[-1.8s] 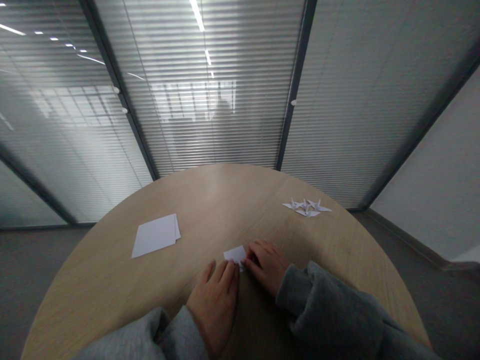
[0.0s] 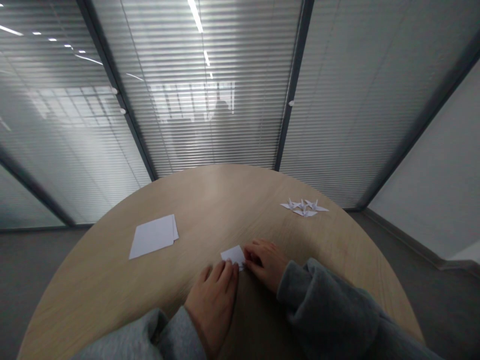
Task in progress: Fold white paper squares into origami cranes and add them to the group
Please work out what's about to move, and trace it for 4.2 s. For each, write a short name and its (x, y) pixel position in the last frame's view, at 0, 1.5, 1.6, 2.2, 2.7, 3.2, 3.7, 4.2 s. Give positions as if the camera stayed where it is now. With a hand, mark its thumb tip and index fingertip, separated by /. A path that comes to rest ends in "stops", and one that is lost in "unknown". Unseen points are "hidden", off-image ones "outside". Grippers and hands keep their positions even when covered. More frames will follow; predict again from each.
left hand: (229, 287)/(238, 268) (220, 275)/(232, 253) (229, 283)/(239, 262) (236, 296)/(237, 264) (234, 296)/(237, 266) (233, 301)/(236, 266) (235, 300)/(237, 263) (237, 299)/(241, 266)
right hand: (247, 262)/(247, 264) (246, 263)/(247, 269) (246, 263)/(246, 268) (245, 265)/(244, 269) (248, 265)/(244, 270) (250, 269)/(242, 270) (250, 267)/(246, 274) (250, 250)/(241, 243)

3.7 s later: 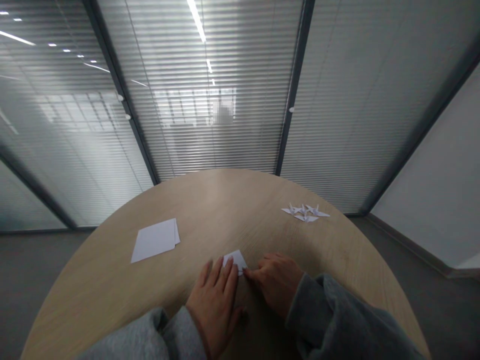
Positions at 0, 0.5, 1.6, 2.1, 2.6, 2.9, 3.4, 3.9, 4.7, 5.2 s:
folded white paper square: (236, 263) (240, 265) (242, 266) (240, 269) (239, 273) stops
left hand: (236, 307)/(237, 268) (238, 306)/(242, 272) (235, 303)/(240, 271) (234, 294)/(239, 274) (226, 273)/(233, 276) (226, 279)/(233, 276) (223, 280)/(234, 277) (227, 279)/(235, 278) (227, 284)/(239, 260) (226, 285)/(237, 261)
right hand: (251, 273)/(247, 280) (251, 256)/(242, 248) (257, 258)/(249, 257) (251, 266)/(243, 268) (244, 273)/(242, 270) (243, 272)/(242, 270) (248, 268)/(245, 266) (241, 266)/(244, 264) stops

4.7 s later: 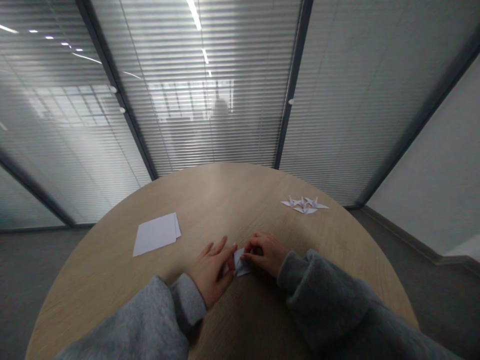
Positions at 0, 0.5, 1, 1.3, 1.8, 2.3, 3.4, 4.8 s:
left hand: (229, 273)/(240, 250) (228, 274)/(239, 251) (226, 261)/(231, 265) (231, 263)/(231, 265) (229, 270)/(231, 266) (231, 273)/(230, 267) (229, 273)/(233, 270) (229, 274)/(235, 270)

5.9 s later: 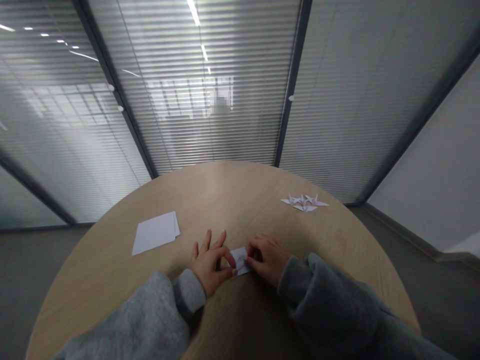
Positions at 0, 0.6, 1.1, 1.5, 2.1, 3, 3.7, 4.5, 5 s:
folded white paper square: (239, 261) (239, 261) (240, 261) (241, 261) (239, 261) (240, 243) (243, 250) (242, 252) (237, 245)
left hand: (228, 272)/(231, 268) (229, 272)/(230, 268) (228, 272)/(231, 268) (227, 272)/(230, 268) (224, 254)/(230, 247) (228, 246)/(234, 246) (230, 249)/(237, 255) (231, 250)/(235, 256) (230, 246)/(234, 242)
right hand: (247, 261)/(249, 261) (247, 263)/(249, 263) (251, 258)/(252, 259) (253, 249)/(253, 250) (247, 264)/(246, 249) (243, 245)/(243, 239) (244, 243)/(246, 248) (244, 239)/(246, 254) (244, 241)/(243, 243)

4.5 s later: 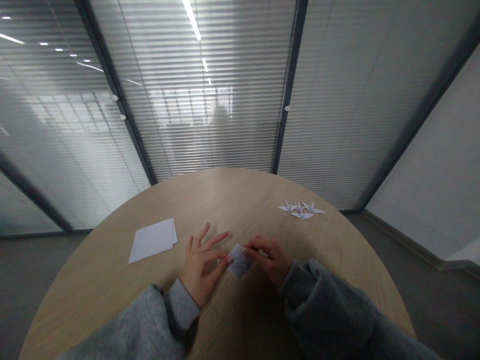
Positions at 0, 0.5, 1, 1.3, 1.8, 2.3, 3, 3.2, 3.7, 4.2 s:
left hand: (228, 258)/(232, 264) (227, 254)/(231, 250) (222, 258)/(226, 263) (223, 270)/(229, 264) (227, 274)/(231, 272) (227, 272)/(229, 272) (228, 269)/(227, 271) (224, 268)/(224, 270) (219, 281)/(232, 274) unknown
right hand: (240, 248)/(243, 263) (240, 249)/(240, 251) (240, 255)/(238, 255) (246, 262)/(244, 265) (247, 277)/(241, 270) (241, 268)/(244, 267) stops

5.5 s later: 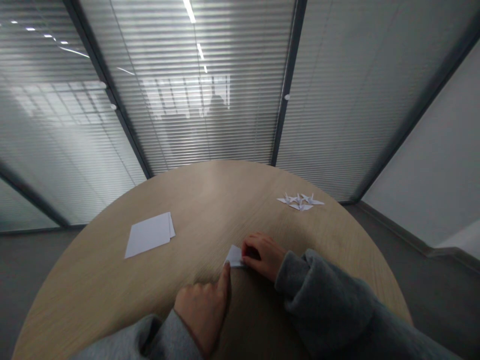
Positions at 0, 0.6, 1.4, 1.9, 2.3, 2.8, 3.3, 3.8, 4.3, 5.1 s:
left hand: (208, 293)/(228, 266) (224, 297)/(239, 274) (235, 292)/(241, 271) (234, 290)/(242, 270) (234, 290)/(242, 268) (236, 290)/(245, 268) (245, 297)/(246, 269) (249, 301)/(246, 267) (248, 302)/(244, 272) (247, 297)/(245, 266)
right hand: (243, 259)/(243, 259) (243, 260)/(244, 258) (243, 260)/(244, 259) (250, 261)/(243, 250) (251, 262)/(243, 251) (252, 262)/(243, 252) (246, 257)/(242, 252) (246, 257)/(241, 253) (248, 256)/(242, 254) (245, 247)/(240, 244)

